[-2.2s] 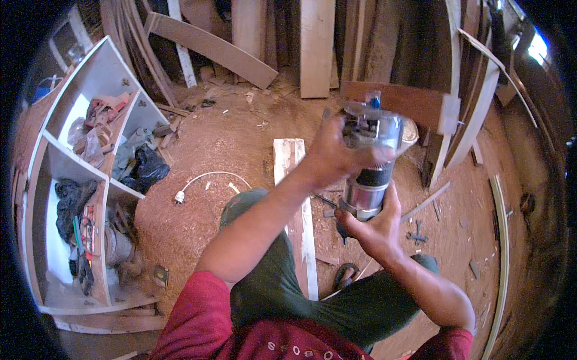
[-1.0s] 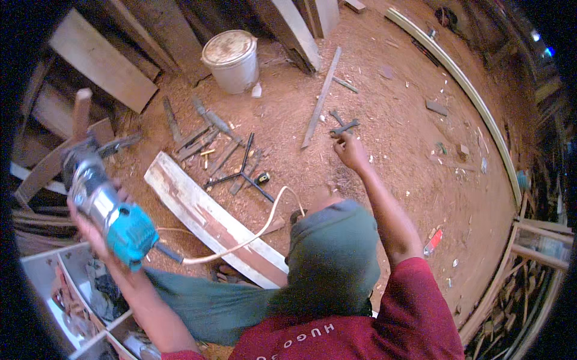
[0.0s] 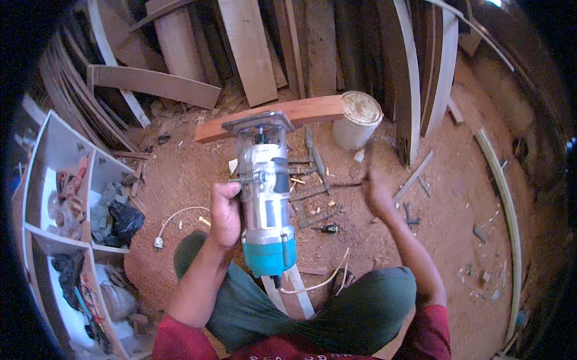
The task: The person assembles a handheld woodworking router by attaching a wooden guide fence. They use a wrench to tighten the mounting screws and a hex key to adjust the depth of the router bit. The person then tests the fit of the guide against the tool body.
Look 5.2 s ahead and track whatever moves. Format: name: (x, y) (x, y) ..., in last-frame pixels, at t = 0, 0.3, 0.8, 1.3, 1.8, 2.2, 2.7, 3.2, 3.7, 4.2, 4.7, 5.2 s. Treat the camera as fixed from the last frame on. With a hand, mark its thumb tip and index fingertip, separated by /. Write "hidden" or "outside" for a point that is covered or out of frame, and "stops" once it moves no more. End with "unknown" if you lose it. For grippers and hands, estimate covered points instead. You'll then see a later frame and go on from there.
teal and silver trim router with wooden guide fence: (265, 187) (267, 173) (269, 185) (271, 184) (243, 173) (214, 175) (261, 177) (253, 163) (224, 169) (205, 153) (227, 142) (230, 144)
black Y-shaped socket wrench: (366, 183) (468, 136) (425, 180) (427, 175) (464, 161) (447, 171) (336, 198) (338, 191) (333, 189) (414, 148) (377, 189) (380, 177)
left hand: (228, 179)/(270, 180) (235, 161)/(282, 161) (237, 166)/(285, 174) (237, 165)/(289, 173) (198, 158)/(273, 158) (175, 165)/(250, 167) (243, 185)/(253, 154) (243, 196)/(222, 145) (192, 214)/(269, 154) (232, 165)/(219, 140) (260, 175)/(223, 132) (264, 178)/(225, 132)
right hand: (364, 184)/(369, 179) (460, 137)/(454, 126) (406, 198)/(400, 181) (412, 189)/(409, 175) (446, 153)/(460, 153) (442, 153)/(440, 173) (280, 246)/(320, 223) (272, 245)/(312, 200) (270, 262)/(299, 200) (388, 143)/(391, 123) (346, 212)/(333, 194) (350, 202)/(338, 183)

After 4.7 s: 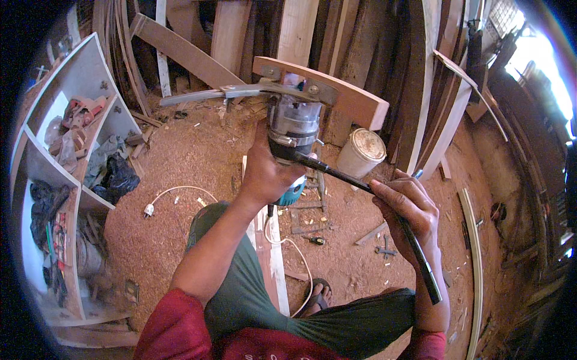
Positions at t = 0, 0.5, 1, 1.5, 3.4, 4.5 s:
teal and silver trim router with wooden guide fence: (294, 130) (297, 133) (298, 136) (290, 134) (303, 136) (306, 136)
black Y-shaped socket wrench: (389, 196) (391, 189) (401, 191) (411, 191) (397, 184) (400, 183)
left hand: (316, 162)/(288, 122) (319, 165)/(292, 123) (319, 163)/(298, 130) (309, 156)/(286, 127) (321, 166)/(295, 130) (323, 169)/(293, 128)
right hand: (375, 201)/(374, 184) (377, 196)/(377, 179) (391, 199)/(393, 185) (398, 192)/(407, 182) (388, 187)/(405, 173) (393, 185)/(393, 195)

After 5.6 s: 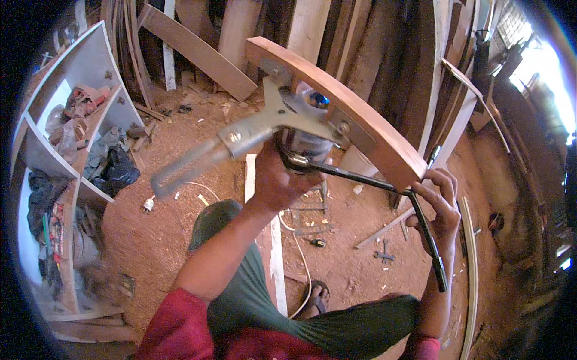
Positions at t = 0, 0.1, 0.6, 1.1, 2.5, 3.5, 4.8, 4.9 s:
teal and silver trim router with wooden guide fence: (308, 133) (308, 132) (320, 152) (328, 159) (297, 133) (318, 157) (303, 131) (305, 132)
black Y-shaped socket wrench: (410, 192) (412, 195) (440, 211) (424, 193) (409, 219) (415, 233) (400, 218) (400, 218)
left hand: (329, 174)/(301, 131) (335, 174)/(311, 139) (306, 154)/(288, 128) (299, 153)/(288, 125) (325, 186)/(305, 152) (316, 156)/(287, 118) (328, 169)/(294, 123) (330, 173)/(297, 125)
right hand: (397, 225)/(413, 183) (401, 227)/(415, 186) (409, 205)/(406, 196) (414, 193)/(406, 196) (397, 210)/(405, 193) (387, 217)/(385, 225) (379, 214)/(391, 210) (378, 216)/(391, 210)

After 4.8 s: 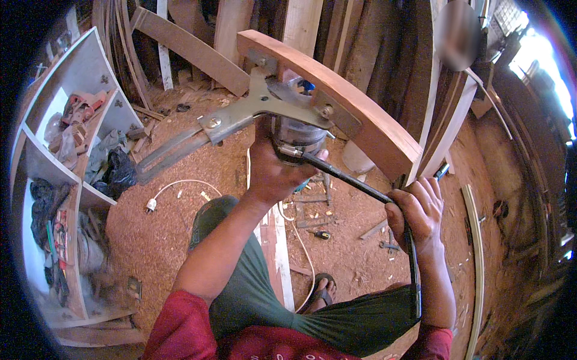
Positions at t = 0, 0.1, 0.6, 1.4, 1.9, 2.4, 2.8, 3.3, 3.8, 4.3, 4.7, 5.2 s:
teal and silver trim router with wooden guide fence: (299, 121) (301, 122) (312, 127) (326, 131) (329, 132) (326, 132) (324, 132) (325, 132) (325, 132) (326, 132) (326, 132) (321, 131)
left hand: (326, 158)/(290, 114) (329, 162)/(293, 116) (338, 171)/(310, 125) (339, 187)/(312, 127) (342, 186)/(311, 126) (340, 186)/(310, 127) (337, 183)/(308, 128) (337, 184)/(308, 128) (337, 183)/(310, 128) (338, 182)/(311, 129) (335, 186)/(306, 128) (339, 173)/(316, 130)
right hand: (381, 202)/(393, 198) (380, 204)/(393, 198) (383, 208)/(400, 194) (395, 205)/(405, 210) (400, 200)/(396, 214) (400, 196)/(394, 216) (398, 195)/(392, 218) (397, 194)/(391, 219) (397, 192)/(390, 218) (396, 191)/(390, 219) (395, 192)/(391, 221) (395, 188)/(384, 210)

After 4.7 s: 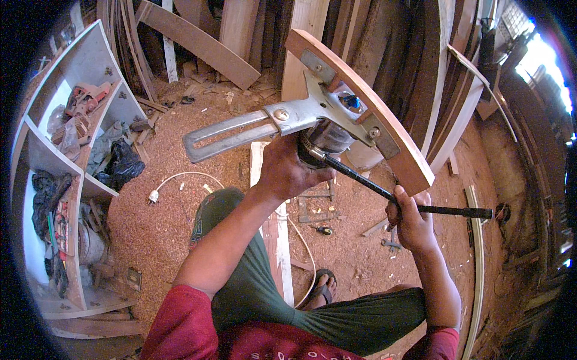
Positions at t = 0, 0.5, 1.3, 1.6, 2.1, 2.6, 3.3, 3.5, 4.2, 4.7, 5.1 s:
teal and silver trim router with wooden guide fence: (331, 126) (326, 125) (301, 131) (325, 143) (310, 162) (302, 158) (306, 164) (307, 169) (300, 172) (307, 160) (305, 162)
black Y-shaped socket wrench: (406, 205) (403, 198) (373, 232) stops
left hand: (338, 181)/(311, 122) (344, 168)/(320, 124) (317, 147)/(314, 132) (300, 134)/(316, 122) (313, 142)/(313, 130) (299, 125)/(297, 116) (298, 138)/(307, 130) (298, 143)/(311, 132) (253, 129)/(309, 111) (267, 119)/(321, 130) (281, 129)/(322, 141)
right hand: (399, 189)/(395, 219) (400, 185)/(388, 207) (376, 209)/(377, 189) (323, 203)/(325, 170) (309, 212)/(313, 187) (301, 201)/(315, 173) (304, 213)/(313, 182) (307, 218)/(312, 192) (310, 241)/(304, 190) (304, 222)/(321, 176) (296, 229)/(319, 175)

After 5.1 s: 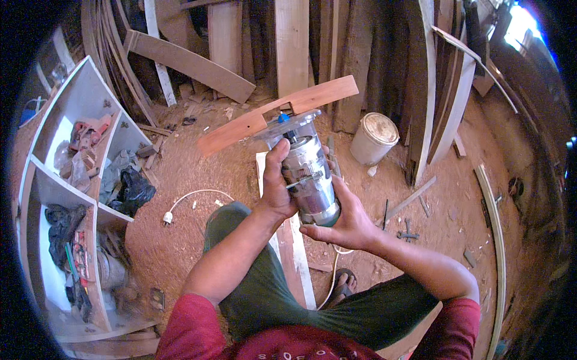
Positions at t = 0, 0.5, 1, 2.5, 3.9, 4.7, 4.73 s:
teal and silver trim router with wooden guide fence: (305, 166) (312, 171) (325, 176) (322, 179) (317, 181) (298, 164) (296, 163)
left hand: (276, 138)/(319, 144) (284, 147)/(323, 144) (325, 158)/(319, 145) (300, 156)/(326, 151) (285, 158)/(326, 154) (257, 192)/(285, 147) (257, 192)/(286, 146)
right hand: (304, 232)/(321, 177) (306, 236)/(325, 171) (317, 237)/(311, 201) (310, 245)/(314, 202) (311, 244)/(320, 192) (321, 200)/(328, 170) (320, 200)/(328, 169)

